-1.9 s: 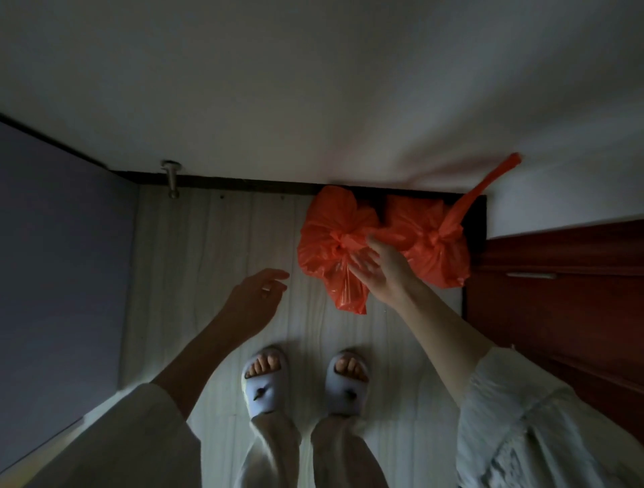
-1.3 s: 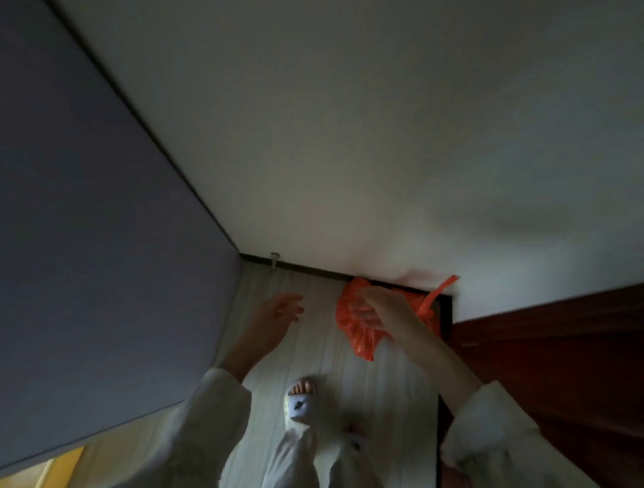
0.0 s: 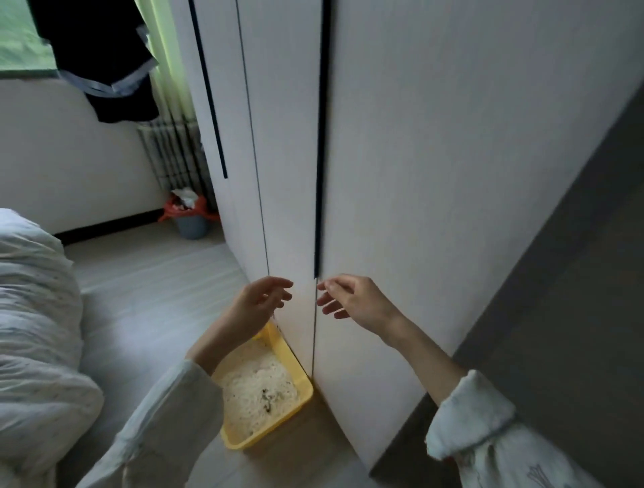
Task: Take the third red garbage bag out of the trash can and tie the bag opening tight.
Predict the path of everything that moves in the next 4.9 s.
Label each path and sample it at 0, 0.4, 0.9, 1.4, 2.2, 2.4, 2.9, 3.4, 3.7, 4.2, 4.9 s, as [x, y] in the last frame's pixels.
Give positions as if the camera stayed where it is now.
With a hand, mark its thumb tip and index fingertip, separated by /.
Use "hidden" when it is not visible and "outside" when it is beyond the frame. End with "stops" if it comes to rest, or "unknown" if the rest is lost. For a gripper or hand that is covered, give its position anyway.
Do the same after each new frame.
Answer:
left hand: [282, 288]/[295, 281] [174, 199]/[185, 198] [103, 152]/[111, 150] [87, 125]/[91, 123] [127, 132]/[130, 130] [135, 147]/[139, 147] [162, 202]/[164, 203] [162, 213]/[165, 212] [154, 201]/[157, 202] [160, 187]/[161, 186] [156, 187]/[158, 186]
right hand: [327, 281]/[315, 288] [215, 183]/[211, 192] [139, 139]/[135, 144] [118, 120]/[113, 124] [152, 126]/[150, 130] [161, 142]/[160, 146] [196, 198]/[197, 201] [204, 208]/[203, 207] [204, 196]/[202, 196] [191, 184]/[189, 184] [190, 190]/[188, 193]

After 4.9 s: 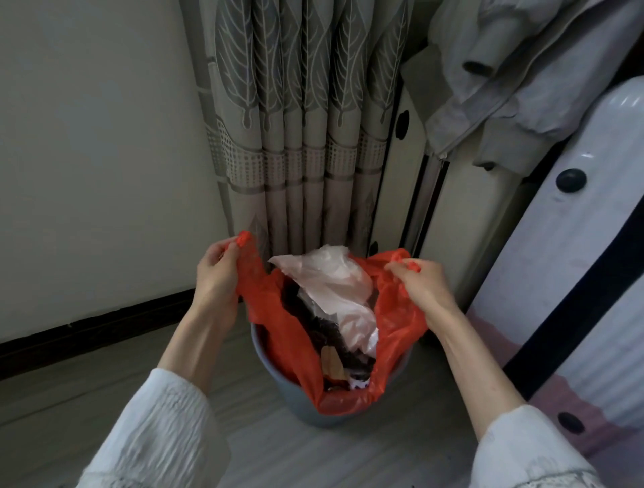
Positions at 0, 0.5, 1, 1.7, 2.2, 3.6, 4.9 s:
red plastic garbage bag: [330, 327] [337, 296] [347, 301] [339, 299] [338, 306] [346, 294] [349, 322]
left hand: [236, 241]/[245, 240] [236, 206]/[249, 203] [290, 207]/[287, 184] [293, 306]/[281, 289] [290, 329]/[283, 330] [292, 272]/[250, 261] [340, 269]/[328, 260]
right hand: [385, 263]/[384, 279] [433, 216]/[425, 209] [427, 201]/[430, 217] [374, 269]/[413, 247] [396, 304]/[429, 313] [389, 271]/[458, 262] [398, 248]/[375, 253]

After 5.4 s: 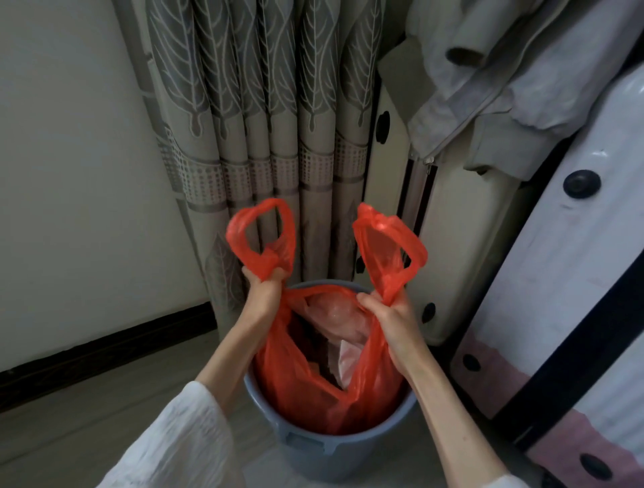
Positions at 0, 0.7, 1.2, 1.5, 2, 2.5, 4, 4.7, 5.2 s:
red plastic garbage bag: [327, 357] [330, 359] [322, 252] [193, 220] outside outside outside outside outside
left hand: [289, 271]/[271, 263] [270, 251]/[284, 268] [203, 63]/[218, 65] outside outside [73, 478]/[62, 481] [104, 466]/[88, 487] [69, 418]/[53, 404] [0, 454]/[7, 445]
right hand: [356, 293]/[372, 293] [398, 259]/[381, 282] [404, 47]/[379, 78] outside [115, 296]/[72, 336] [174, 409]/[168, 427] [134, 461]/[130, 458] [170, 432]/[167, 423] [165, 399]/[139, 411]

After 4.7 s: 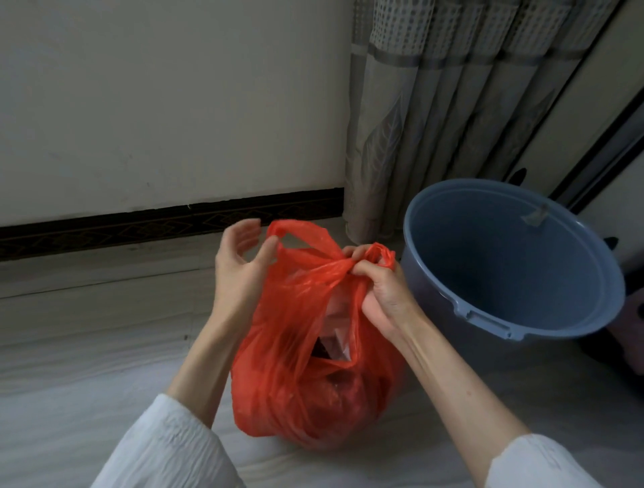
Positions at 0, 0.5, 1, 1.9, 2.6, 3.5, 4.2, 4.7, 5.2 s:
red plastic garbage bag: [314, 357] [308, 355] [285, 351] [278, 361] [278, 379] [278, 390] [275, 390] [280, 397] [275, 383]
left hand: [280, 233]/[266, 219] [234, 244]/[242, 237] [164, 305]/[151, 315] [221, 277]/[237, 291] [219, 293]/[238, 298] [218, 294]/[243, 311] [234, 255]/[238, 261] [248, 299]/[264, 306] [271, 308]/[247, 350]
right hand: [345, 272]/[354, 261] [347, 242]/[322, 247] [389, 266]/[367, 287] [322, 276]/[302, 303] [344, 280]/[329, 308] [289, 299]/[277, 321] [248, 338]/[245, 329] [244, 329]/[235, 337] [282, 311]/[278, 327]

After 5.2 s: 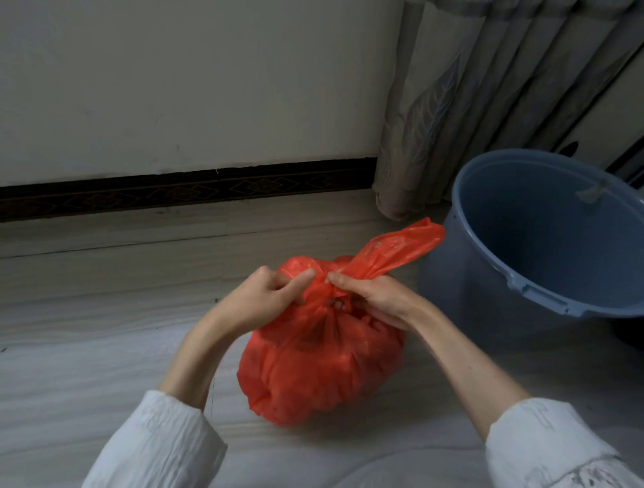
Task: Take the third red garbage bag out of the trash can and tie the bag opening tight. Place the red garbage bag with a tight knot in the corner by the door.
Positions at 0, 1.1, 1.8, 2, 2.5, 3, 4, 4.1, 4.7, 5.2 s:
red plastic garbage bag: [320, 345] [331, 353] [332, 351] [330, 349] [338, 348] [342, 345] hidden hidden hidden hidden
left hand: [317, 273]/[294, 311] [330, 297]/[333, 300] [334, 293]/[327, 280] [334, 294]/[334, 275] [322, 286]/[325, 282] [304, 298]/[305, 299] unknown
right hand: [325, 277]/[322, 291] [329, 321]/[338, 292] [339, 287]/[338, 276] [341, 290]/[336, 280] [355, 270]/[357, 268] [372, 288]/[385, 283] unknown

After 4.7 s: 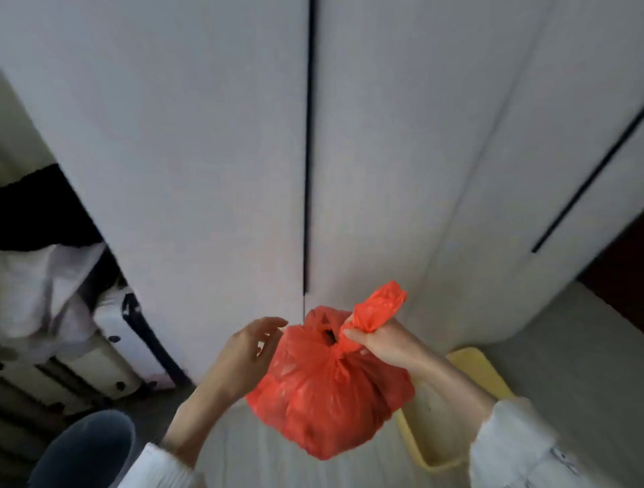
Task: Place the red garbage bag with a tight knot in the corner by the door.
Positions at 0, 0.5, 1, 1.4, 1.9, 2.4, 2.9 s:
red plastic garbage bag: [328, 387] outside outside outside outside [608, 246] [544, 263]
left hand: [282, 330]/[290, 321] outside outside outside outside [606, 229]/[598, 234] [552, 255]/[545, 262]
right hand: [344, 332]/[344, 336] outside outside outside outside [611, 241]/[609, 246] [550, 259]/[546, 264]

